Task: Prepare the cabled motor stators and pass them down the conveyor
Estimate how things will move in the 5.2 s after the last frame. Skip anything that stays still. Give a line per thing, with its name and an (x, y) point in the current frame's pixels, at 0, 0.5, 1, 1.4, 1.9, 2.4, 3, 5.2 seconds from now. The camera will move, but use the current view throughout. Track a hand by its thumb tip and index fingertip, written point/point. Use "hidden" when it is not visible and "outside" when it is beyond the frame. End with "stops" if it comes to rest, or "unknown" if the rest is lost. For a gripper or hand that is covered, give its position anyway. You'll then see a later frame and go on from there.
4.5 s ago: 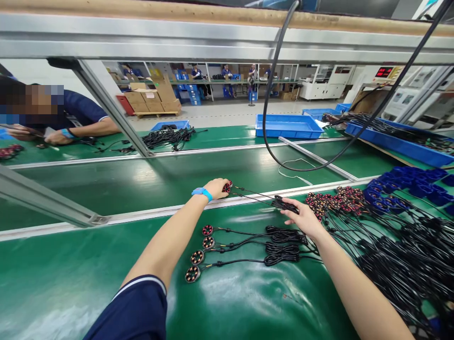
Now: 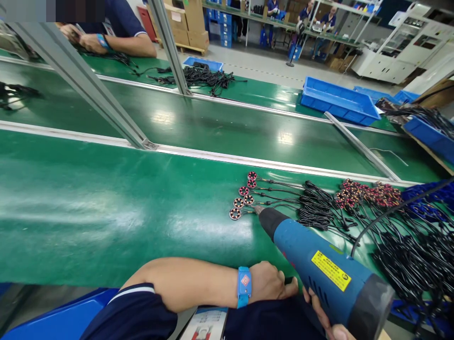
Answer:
blue heat gun: hidden hidden (320, 251) (316, 245) (319, 239) (321, 236) (318, 220) hidden
left hand: (286, 298)/(294, 284) (286, 301)/(296, 281) (286, 290)/(296, 281) (286, 289)/(294, 279) (285, 287)/(296, 280) (286, 288)/(296, 282) (285, 289)/(295, 282) (278, 292)/(281, 280)

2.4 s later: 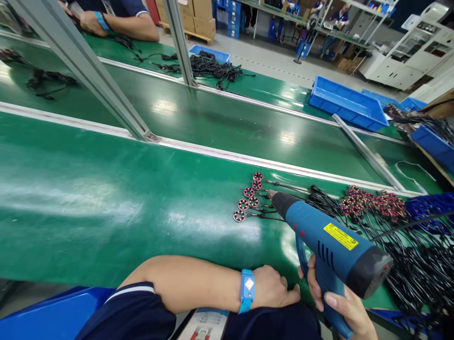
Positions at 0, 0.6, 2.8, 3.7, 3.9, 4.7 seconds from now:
blue heat gun: (332, 247) (330, 231) hidden hidden hidden hidden
copper-wound stator with black cable: (239, 215) (239, 215) (239, 215) (240, 223) (241, 226) (240, 258)
left hand: (288, 295)/(298, 289) (287, 295)/(297, 289) (278, 297)/(282, 285) (242, 228)/(239, 226) (244, 232)/(243, 226) (243, 219)/(243, 209)
right hand: (329, 293)/(310, 271) (326, 276)/(309, 251) unknown

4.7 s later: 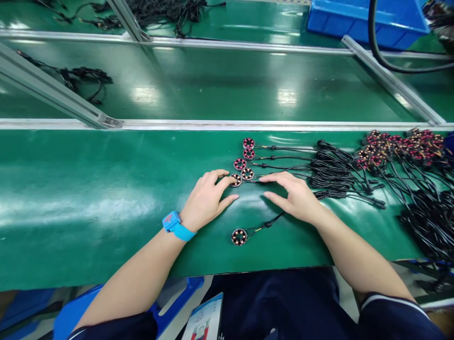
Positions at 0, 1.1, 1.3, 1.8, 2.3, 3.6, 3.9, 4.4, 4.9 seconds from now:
copper-wound stator with black cable: (236, 179) (241, 217) stops
copper-wound stator with black cable: (247, 174) (247, 174) (250, 173) (243, 187) (244, 192) (247, 202) stops
red-wound stator with black cable: (240, 164) (240, 164) (240, 164) (240, 164) (240, 164) (237, 181) (239, 189) stops
red-wound stator with black cable: (248, 154) (248, 154) (248, 154) (248, 154) (248, 154) (248, 154) (248, 154) (248, 160) (246, 167)
left hand: (238, 195)/(236, 184) (247, 201)/(245, 195) (246, 186)/(248, 177) (246, 192)/(242, 191) (246, 200)/(241, 198) (241, 187)/(237, 186) (246, 193)/(235, 195) (249, 166)/(247, 161) (245, 171)/(247, 167)
right hand: (266, 195)/(259, 183) (268, 208)/(249, 195) (267, 212)/(250, 193) (267, 188)/(262, 185) (269, 189)/(262, 182) (275, 178)/(269, 179) (275, 181)/(269, 183) (274, 176)/(272, 160) (276, 172)/(273, 169)

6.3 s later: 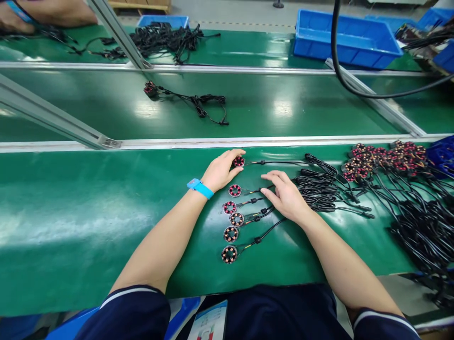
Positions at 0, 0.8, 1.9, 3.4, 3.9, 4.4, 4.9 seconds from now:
red-wound stator with black cable: (238, 161) (237, 181) (237, 183) (234, 182) stops
left hand: (241, 168)/(244, 153) (239, 185)/(235, 184) (239, 187)/(238, 185) (240, 185)/(232, 185) (238, 186)/(231, 185) (237, 186)/(232, 184) (235, 194)/(229, 188)
right hand: (264, 189)/(262, 177) (269, 182)/(263, 181) (258, 188)/(253, 179) (249, 187)/(244, 186) (249, 185)/(244, 186) (248, 185)/(243, 187) (252, 191)/(245, 178)

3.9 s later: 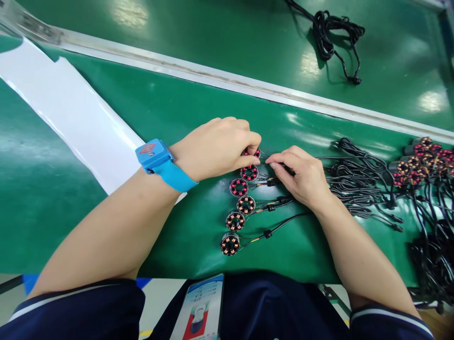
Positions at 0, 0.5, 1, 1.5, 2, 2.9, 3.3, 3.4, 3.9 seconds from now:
red-wound stator with black cable: (253, 153) (253, 154) (249, 155) (244, 157) stops
bunch of stators with black cables: (323, 26) (323, 26) (323, 26) (361, 27) (360, 47) (357, 90) (337, 69) (334, 82) (319, 122)
white paper sheets: (78, 118) (78, 118) (78, 118) (78, 118) (78, 118) (78, 118) (78, 118) (78, 118) (131, 158)
left hand: (257, 161)/(247, 157) (256, 161)/(248, 156) (250, 172)/(243, 161) (237, 162)/(245, 138) (231, 157)/(244, 135) (230, 162)/(245, 136) unknown
right hand: (274, 164)/(265, 163) (272, 164)/(264, 164) (276, 174)/(272, 153) (352, 67)/(380, 43) (369, 77)/(378, 71) (354, 62)/(374, 33) (320, 30)/(329, 20) (293, 47)/(294, 42) (267, 162)/(256, 134)

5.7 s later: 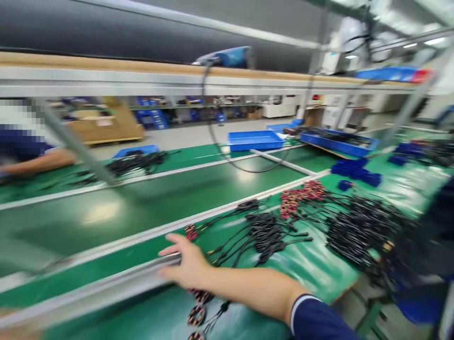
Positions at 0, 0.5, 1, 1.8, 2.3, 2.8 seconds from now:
copper-wound stator with black cable: (196, 337) (196, 337) (196, 337) (196, 337) (194, 324) (192, 311)
white paper sheets: (96, 295) (100, 312) (106, 273) (241, 188) stops
right hand: (151, 284)/(164, 240) (166, 285)/(148, 289) (161, 257)/(171, 262) (184, 222)/(184, 214) (256, 242)/(251, 214) (282, 265)/(260, 235)

